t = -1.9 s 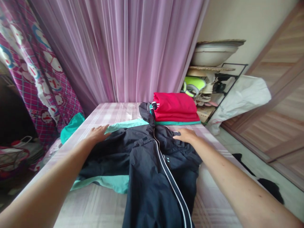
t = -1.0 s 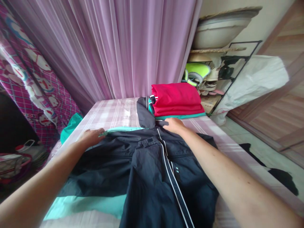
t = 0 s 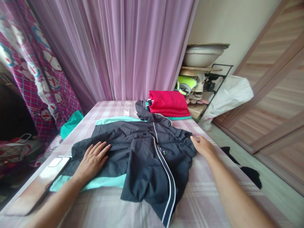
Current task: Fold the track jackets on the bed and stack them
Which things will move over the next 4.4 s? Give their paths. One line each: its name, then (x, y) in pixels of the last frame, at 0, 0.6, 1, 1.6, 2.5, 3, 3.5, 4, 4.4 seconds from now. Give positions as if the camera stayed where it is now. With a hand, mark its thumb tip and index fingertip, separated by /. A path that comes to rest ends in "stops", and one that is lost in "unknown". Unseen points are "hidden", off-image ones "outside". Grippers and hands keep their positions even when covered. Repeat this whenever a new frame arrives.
left hand: (106, 156)/(110, 146) (107, 160)/(110, 158) (99, 191)/(107, 168) (100, 166)/(101, 166) (132, 160)/(133, 148) (150, 158)/(145, 164) (136, 179)/(133, 175) (116, 143)/(116, 144) (113, 122)/(112, 120)
right hand: (190, 137)/(192, 139) (194, 143)/(194, 140) (162, 170)/(172, 175) (181, 137)/(176, 138) (163, 142)/(162, 142) (160, 156)/(155, 145) (170, 155)/(170, 165) (168, 124)/(169, 119) (167, 123)/(168, 124)

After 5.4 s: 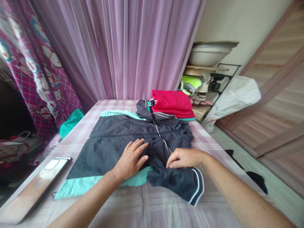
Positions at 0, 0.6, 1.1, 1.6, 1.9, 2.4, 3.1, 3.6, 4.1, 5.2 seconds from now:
dark track jacket with mint panels and white piping: (140, 142) (138, 144) (139, 143) (139, 143) (139, 144) (143, 143) (142, 143) (146, 142) (149, 141) (145, 141)
left hand: (146, 157)/(148, 144) (163, 180)/(167, 170) (156, 183)/(156, 161) (154, 175)/(156, 163) (154, 164)/(155, 156) (141, 148)/(138, 140) (98, 148)/(94, 142) (100, 149)/(100, 142) (92, 149)/(91, 146) (90, 148)/(84, 147)
right hand: (168, 170)/(166, 171) (170, 152)/(166, 146) unknown

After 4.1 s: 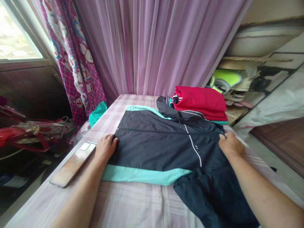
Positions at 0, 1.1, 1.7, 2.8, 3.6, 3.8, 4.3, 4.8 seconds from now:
dark track jacket with mint panels and white piping: (169, 141) (167, 142) (166, 145) (179, 158) (179, 163) (176, 155) (171, 152) (170, 150)
left hand: (115, 139)/(114, 136) (114, 138)/(108, 136) (149, 158)/(149, 148) (156, 166)/(155, 151) (157, 170)/(155, 151) (157, 171)/(154, 152) (146, 150)/(139, 141) (158, 148)/(151, 139)
right hand: (219, 135)/(221, 136) (195, 154)/(196, 145) (184, 152)/(183, 141) (193, 184)/(186, 187) (182, 151)/(176, 148) (166, 157)/(165, 145) (192, 155)/(191, 146) (192, 156)/(192, 147)

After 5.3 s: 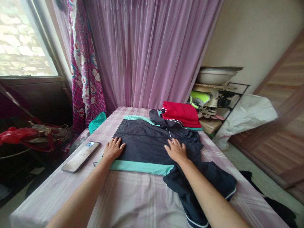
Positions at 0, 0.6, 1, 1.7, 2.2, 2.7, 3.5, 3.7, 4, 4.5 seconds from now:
left hand: (124, 144)/(121, 138) (124, 145)/(121, 138) (127, 145)/(122, 140) (128, 151)/(128, 144) (124, 153)/(124, 145) (123, 155)/(122, 147) (143, 155)/(141, 147) stops
right hand: (165, 146)/(167, 141) (185, 149)/(186, 144) (186, 149)/(187, 145) (177, 154)/(177, 148) (177, 155)/(177, 149) (178, 157)/(177, 150) (160, 167)/(158, 156) (163, 155)/(161, 148) (180, 151)/(181, 147) (185, 155)/(182, 152)

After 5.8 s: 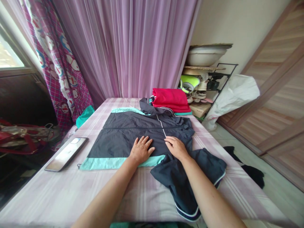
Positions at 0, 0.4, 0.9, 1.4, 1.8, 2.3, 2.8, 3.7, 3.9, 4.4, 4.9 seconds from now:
left hand: (154, 148)/(153, 140) (126, 145)/(125, 138) (122, 140)/(118, 134) (137, 141)/(136, 135) (117, 141)/(116, 135) (116, 142)/(114, 135) (117, 142)/(114, 136) (117, 142)/(115, 136) (118, 142)/(116, 136) (119, 142)/(116, 135) (126, 140)/(122, 134)
right hand: (167, 142)/(163, 140) (167, 142)/(163, 141) (167, 142)/(163, 141) (167, 142)/(163, 141) (167, 142)/(163, 141) (173, 129)/(171, 127) (183, 129)/(185, 129) (190, 129)/(190, 129) (190, 129)/(192, 127) (143, 140)/(143, 134) unknown

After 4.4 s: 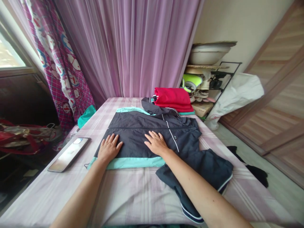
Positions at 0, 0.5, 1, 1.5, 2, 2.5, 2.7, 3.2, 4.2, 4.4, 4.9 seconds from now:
dark track jacket with mint panels and white piping: (152, 135) (152, 135) (152, 135) (152, 135) (152, 135) (152, 135) (152, 135) (149, 135) (144, 135) (146, 135) (151, 137)
left hand: (122, 142)/(118, 135) (129, 139)/(125, 134) (132, 143)/(131, 136) (112, 142)/(108, 136) (125, 140)/(121, 133) (123, 143)/(120, 136) (122, 144)/(119, 138) (130, 131)/(128, 126) stops

